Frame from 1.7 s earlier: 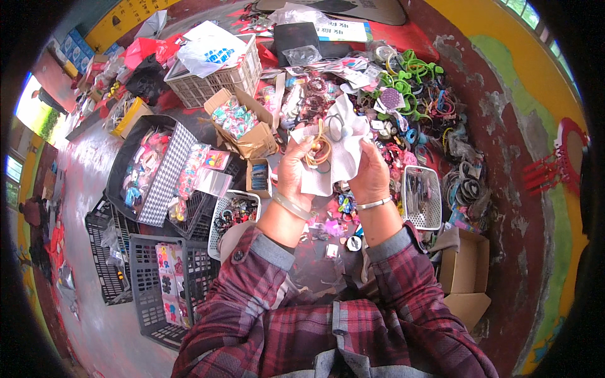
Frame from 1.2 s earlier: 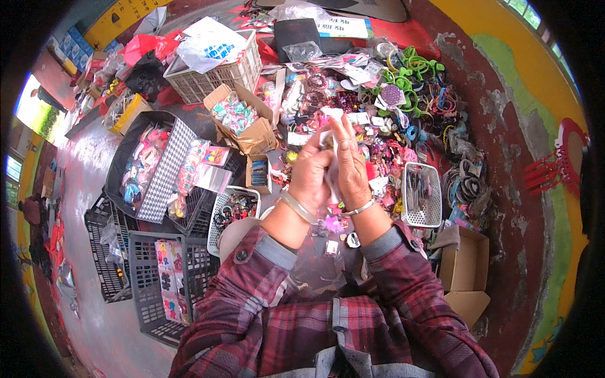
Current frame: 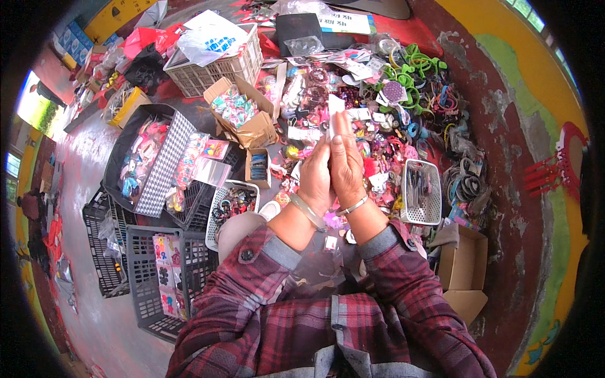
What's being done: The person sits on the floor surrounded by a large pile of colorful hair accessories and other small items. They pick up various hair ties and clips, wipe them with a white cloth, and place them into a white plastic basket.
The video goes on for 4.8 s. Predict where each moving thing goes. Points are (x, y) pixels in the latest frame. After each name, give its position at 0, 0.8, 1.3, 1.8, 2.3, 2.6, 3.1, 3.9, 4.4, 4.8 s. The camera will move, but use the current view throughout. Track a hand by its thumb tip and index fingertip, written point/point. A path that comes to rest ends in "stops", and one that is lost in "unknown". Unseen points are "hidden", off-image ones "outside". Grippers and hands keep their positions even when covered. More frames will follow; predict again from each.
white cloth: (335, 115) (301, 134) (297, 139) (299, 142) (335, 141) (351, 137) (339, 130) (333, 146) (319, 150) (307, 152)
bunch of colorful hair ties: hidden hidden hidden hidden (338, 157) (348, 150) (332, 153) hidden hidden hidden
left hand: (321, 137)/(340, 131) (291, 128)/(310, 119) (292, 129)/(308, 116) (297, 128)/(315, 118) (317, 141)/(344, 141) (315, 131)/(348, 131) (323, 144)/(331, 138) (337, 145)/(351, 142) (317, 145)/(336, 137) (310, 145)/(330, 138)
right hand: (338, 137)/(336, 118) (307, 165)/(306, 139) (309, 166)/(305, 145) (315, 163)/(316, 140) (347, 139)/(337, 144) (369, 134)/(358, 133) (367, 136)/(357, 134) (330, 165)/(325, 153) (320, 155)/(317, 134) (312, 167)/(314, 140)

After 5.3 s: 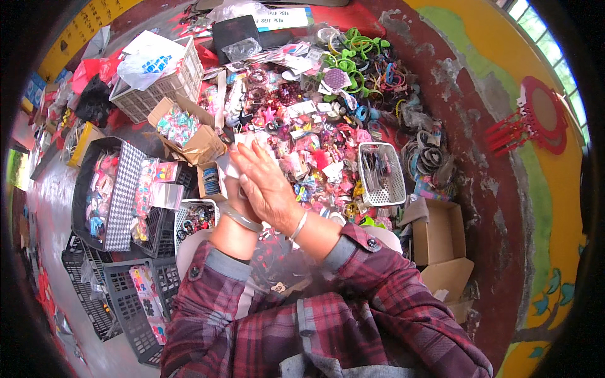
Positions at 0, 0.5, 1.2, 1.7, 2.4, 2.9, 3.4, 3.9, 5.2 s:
white cloth: (228, 167) (237, 153) (269, 170) hidden hidden hidden (280, 164) (266, 152) (275, 158)
left hand: (231, 154)/(250, 139) (235, 162)/(251, 138) (256, 148)/(279, 137) (248, 147)/(266, 136) (251, 155)/(274, 144) (266, 150)/(288, 140) (267, 151)/(285, 142) (248, 147)/(270, 137) (261, 150)/(280, 142)
right hand: (249, 179)/(242, 154) (245, 174)/(241, 147) (267, 152)/(270, 125) (260, 162)/(257, 143) (257, 156)/(262, 126) (268, 146)/(273, 119) (281, 135)/(283, 117) (269, 149)/(271, 130) (278, 141)/(278, 120)

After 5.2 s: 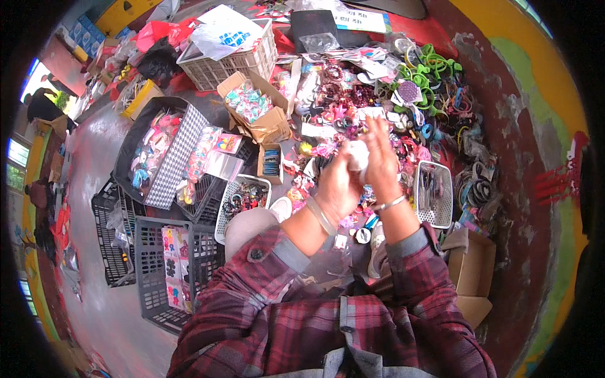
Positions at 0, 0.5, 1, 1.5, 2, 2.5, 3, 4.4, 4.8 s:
white cloth: (356, 155) (357, 148) (376, 137) (414, 131) (362, 147) (365, 157) (385, 158) (380, 172) (371, 174)
left hand: (345, 143)/(364, 140) (335, 140)/(361, 137) (328, 139)/(365, 142) (344, 143)/(357, 135) (348, 151)/(359, 146) (343, 146)/(354, 139) (353, 153)/(365, 148) stops
right hand: (363, 139)/(367, 119) (400, 123)/(378, 114) (400, 130)/(388, 130) (433, 126)/(420, 129) (364, 145)/(362, 137) (370, 152)/(360, 141) (398, 134)/(383, 135) (385, 143)/(381, 142) (379, 148)/(376, 146)

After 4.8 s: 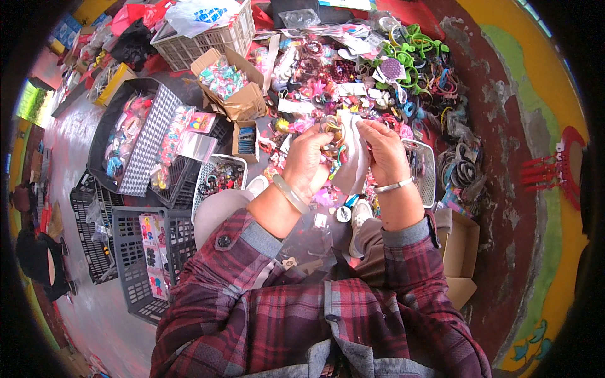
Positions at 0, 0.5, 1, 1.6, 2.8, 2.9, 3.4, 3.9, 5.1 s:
white cloth: (352, 151) (341, 153) (350, 155) (357, 145) (353, 143) (354, 141) (386, 128) (325, 144) (337, 130)
bunch of colorful hair ties: (333, 142) (325, 146) (329, 141) (330, 144) (335, 128) (336, 129) (327, 128) (315, 114) (319, 128)
left hand: (332, 131)/(338, 123) (326, 132)/(322, 128) (329, 132)/(334, 124) (326, 129)/(331, 119) (328, 118)/(342, 117) (327, 117)/(341, 116) (311, 113)/(327, 110) (318, 114)/(324, 115) (305, 111)/(315, 110)
right hand: (361, 124)/(358, 122) (342, 132)/(342, 124) (357, 124)/(352, 118) (367, 119)/(361, 115) (363, 118)/(355, 112) (365, 118)/(354, 112) (409, 109)/(401, 99) (325, 143)/(328, 132) (350, 125)/(333, 116)

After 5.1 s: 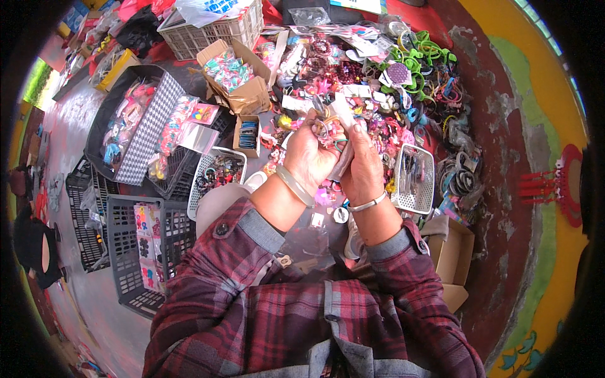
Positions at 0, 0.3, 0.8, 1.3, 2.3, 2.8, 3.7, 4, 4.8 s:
white cloth: (344, 130) (331, 114) (315, 126) (364, 131) (361, 119) (317, 125) (370, 117) (379, 118) (377, 127)
bunch of colorful hair ties: (326, 128) (317, 125) (316, 124) (314, 123) (327, 136) (335, 132) (348, 124) (334, 132) (331, 125)
left hand: (313, 109)/(323, 109) (304, 104)/(327, 106) (308, 115)/(327, 113) (301, 100)/(325, 97) (317, 117)/(341, 110) (321, 120)/(345, 113) (320, 108)/(349, 107) (310, 103)/(335, 111) (317, 108)/(339, 101)
right hand: (358, 127)/(341, 116) (343, 137)/(339, 117) (316, 152)/(308, 136) (388, 124)/(373, 106) (386, 119)/(365, 107) (327, 142)/(328, 117) (397, 115)/(376, 98) (423, 119)/(400, 95) (380, 129)/(369, 105)

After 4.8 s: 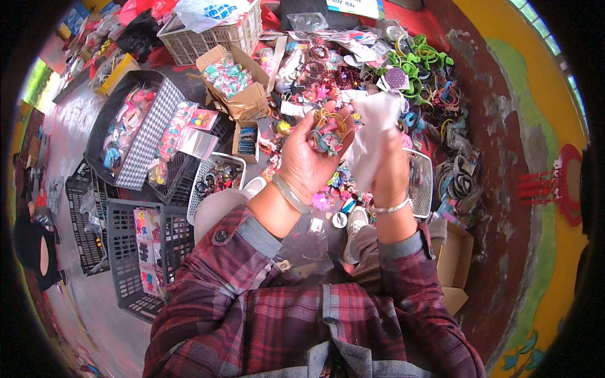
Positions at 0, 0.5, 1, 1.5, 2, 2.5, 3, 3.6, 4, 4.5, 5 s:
white cloth: (373, 132) (329, 132) (341, 124) (365, 143) (358, 176) (384, 196) (378, 244) (392, 230) stops
bunch of colorful hair ties: (329, 131) (325, 134) (321, 136) (169, 180) (211, 193) (215, 187) stops
black fabric hair accessory: hidden hidden hidden (301, 161) (301, 161) (301, 161) (301, 161) (301, 161) (311, 159) (297, 175) (304, 164)
left hand: (315, 115)/(336, 107) (315, 115)/(336, 103) (300, 116)/(326, 108) (151, 171)/(165, 160) (195, 193)/(205, 188) (204, 197)/(212, 200) (271, 98)/(269, 103) (282, 159)/(274, 156) (300, 158)/(297, 153) (280, 169)/(279, 167) (307, 176)/(304, 168)
right hand: (377, 134)/(365, 111) (355, 143)/(345, 120) (353, 141)/(344, 118) (394, 125)/(376, 117) (378, 151)/(366, 148) (412, 170)/(398, 162) (398, 216)/(385, 212) (416, 206)/(406, 213) (413, 208)/(403, 218) stops

